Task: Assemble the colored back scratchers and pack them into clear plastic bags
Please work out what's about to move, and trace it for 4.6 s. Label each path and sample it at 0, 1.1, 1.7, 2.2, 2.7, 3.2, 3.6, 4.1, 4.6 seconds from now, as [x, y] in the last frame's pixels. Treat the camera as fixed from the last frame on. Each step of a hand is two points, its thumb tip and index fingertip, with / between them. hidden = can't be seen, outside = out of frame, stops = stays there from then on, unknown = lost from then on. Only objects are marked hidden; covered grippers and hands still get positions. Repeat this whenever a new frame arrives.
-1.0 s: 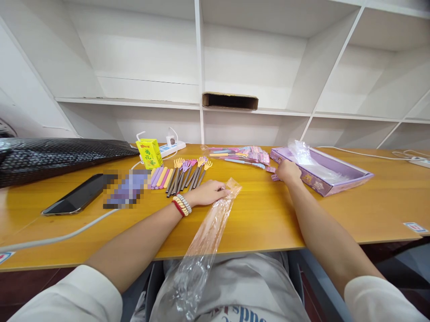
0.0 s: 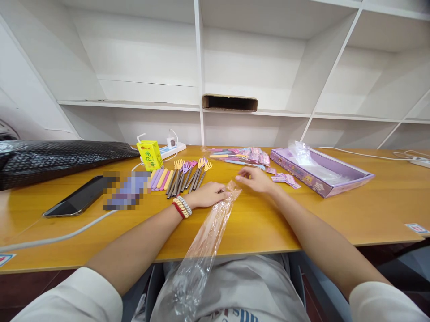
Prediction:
clear plastic bag: [205, 243] [210, 246] [220, 213] [223, 200] [235, 188] [235, 189] [230, 194] [233, 190] [232, 197]
left hand: [232, 195]/[222, 200] [232, 194]/[224, 201] [234, 196]/[224, 203] [231, 189]/[226, 194] [232, 196]/[222, 200] [232, 195]/[225, 201] [233, 194]/[223, 199] [233, 193]/[231, 188] [227, 196]/[234, 197]
right hand: [239, 178]/[239, 176] [232, 196]/[231, 196] [246, 170]/[248, 172] [253, 169]/[250, 169] [263, 159]/[262, 156] [261, 159]/[265, 146] [246, 169]/[250, 153] [240, 177]/[233, 177] [236, 186]/[230, 181]

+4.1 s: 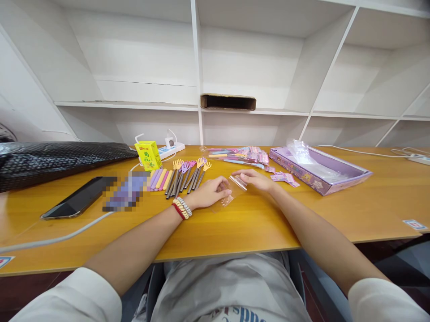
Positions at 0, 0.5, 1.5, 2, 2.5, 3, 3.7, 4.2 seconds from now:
clear plastic bag: [232, 190] [231, 197] [229, 197] [230, 199] [229, 198] [231, 191] stops
left hand: [231, 192]/[230, 188] [226, 195]/[233, 196] [225, 199]/[236, 194] [225, 199]/[237, 196] [226, 198]/[236, 198] [227, 197]/[233, 189] [229, 213]/[220, 215] [228, 202]/[231, 190]
right hand: [239, 176]/[231, 177] [234, 186]/[229, 180] [233, 184]/[229, 178] [233, 185]/[229, 181] [234, 186]/[229, 183] [237, 177]/[236, 178] [258, 159]/[258, 158] [248, 169]/[247, 168]

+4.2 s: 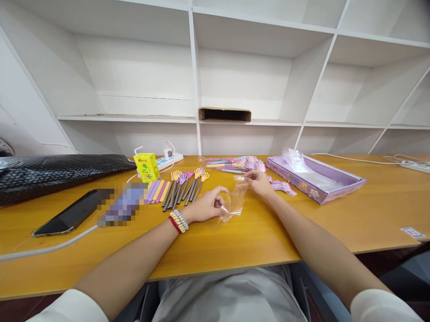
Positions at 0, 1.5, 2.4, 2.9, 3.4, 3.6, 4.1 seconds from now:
clear plastic bag: [232, 200] [227, 211] [319, 157] [312, 175] hidden hidden hidden
left hand: [226, 213]/[229, 201] [228, 202]/[229, 201] [235, 215]/[239, 210] [234, 219]/[238, 215] [234, 220]/[236, 216] stops
right hand: [245, 179]/[244, 178] [242, 179]/[242, 174] [319, 123]/[327, 110] [304, 170]/[303, 153] [276, 169]/[281, 167] [254, 171]/[255, 163] [249, 175]/[248, 173]

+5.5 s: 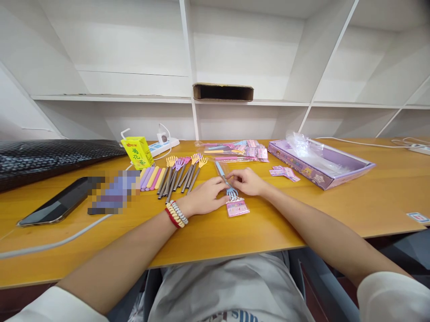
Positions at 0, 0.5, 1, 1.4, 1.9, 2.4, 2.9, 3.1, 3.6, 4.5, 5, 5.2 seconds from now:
blue back scratcher: [225, 180] [223, 180] [223, 182] [230, 185] [229, 171] [211, 165] [203, 167] [194, 166] [195, 165] [196, 165] [199, 166] [199, 167]
clear plastic bag: [226, 182] [224, 182] [225, 186] [233, 188] [233, 165] [209, 152] [188, 158] [178, 159] [182, 161] [185, 160] stops
pink label card: [237, 207] [234, 209] [233, 211] [245, 197] [265, 138] [205, 115] [159, 139] [142, 147] [148, 142] [151, 138] [154, 136] [154, 138]
left hand: [229, 197]/[232, 191] [224, 193]/[233, 189] [226, 192]/[232, 192] [228, 187]/[233, 180] [225, 185]/[225, 181] [224, 178]/[221, 176] [219, 172]/[220, 177] [214, 168]/[215, 171] [212, 166]/[214, 175] [213, 167]/[214, 177] stops
right hand: [233, 182]/[226, 181] [238, 183]/[224, 182] [232, 188]/[222, 183] [227, 187]/[222, 178] [230, 169]/[226, 171] [222, 189]/[220, 190] [229, 173]/[225, 172] [235, 162]/[233, 168] [238, 174]/[235, 174] [229, 180]/[224, 179] [228, 182]/[231, 184] [229, 181]/[231, 184]

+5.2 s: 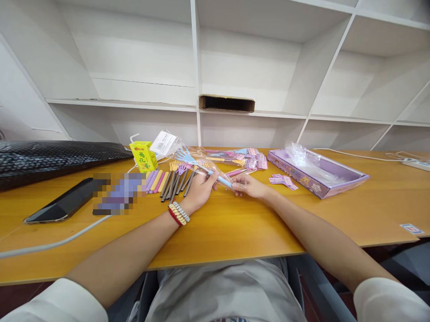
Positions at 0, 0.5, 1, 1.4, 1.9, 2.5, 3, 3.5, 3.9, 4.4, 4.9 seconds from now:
blue back scratcher: [207, 171] [212, 175] [220, 177] [220, 172] [234, 181] [248, 174] [251, 184] [263, 206] stops
clear plastic bag: [198, 163] [197, 162] [200, 162] [182, 154] [197, 161] [205, 170] [220, 214] [222, 208] [223, 207] [220, 194] [213, 209]
pink label card: [163, 143] [154, 135] [162, 136] [140, 132] [161, 137] [178, 134] [212, 150] [236, 161] [259, 173] [224, 211] [247, 165]
left hand: [218, 173]/[218, 185] [208, 166]/[208, 178] [213, 167]/[211, 176] [200, 158]/[200, 166] [213, 169]/[212, 176] [204, 163]/[205, 171] [228, 193]/[219, 201] [229, 205]/[216, 208] [225, 192]/[222, 201] [218, 184]/[219, 189] [223, 200]/[227, 196]
right hand: [230, 186]/[233, 190] [233, 191]/[233, 195] [235, 192]/[231, 190] [237, 185]/[235, 186] [235, 184]/[232, 187] [243, 169]/[239, 172] [242, 175]/[247, 184] [241, 170]/[243, 177] [264, 154]/[240, 166] [229, 203]/[220, 172] [232, 181]/[227, 182]

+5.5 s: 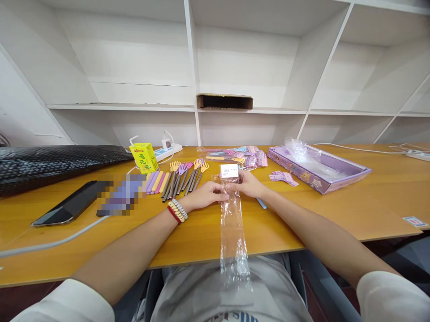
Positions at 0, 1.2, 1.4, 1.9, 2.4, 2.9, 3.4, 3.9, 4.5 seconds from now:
clear plastic bag: [232, 225] [225, 232] [235, 238] [252, 243] [248, 231] [252, 244] [250, 248] [224, 249] [220, 246]
pink label card: [229, 171] [226, 176] [225, 178] [224, 179] [226, 180] [225, 186] [226, 188] [225, 188] [279, 175]
left hand: [230, 198]/[228, 203] [228, 190]/[225, 196] [227, 195]/[227, 197] [232, 193]/[229, 191] [225, 186]/[225, 176] [223, 187]/[227, 180] [227, 188]/[230, 181] [228, 194]/[230, 178] [224, 192]/[227, 180]
right hand: [228, 189]/[224, 179] [230, 183]/[227, 169] [230, 185]/[225, 171] [229, 179]/[223, 185] [230, 186]/[226, 186] [229, 187]/[226, 175] [228, 186]/[229, 188] [227, 187]/[231, 188] [277, 170]/[281, 171]

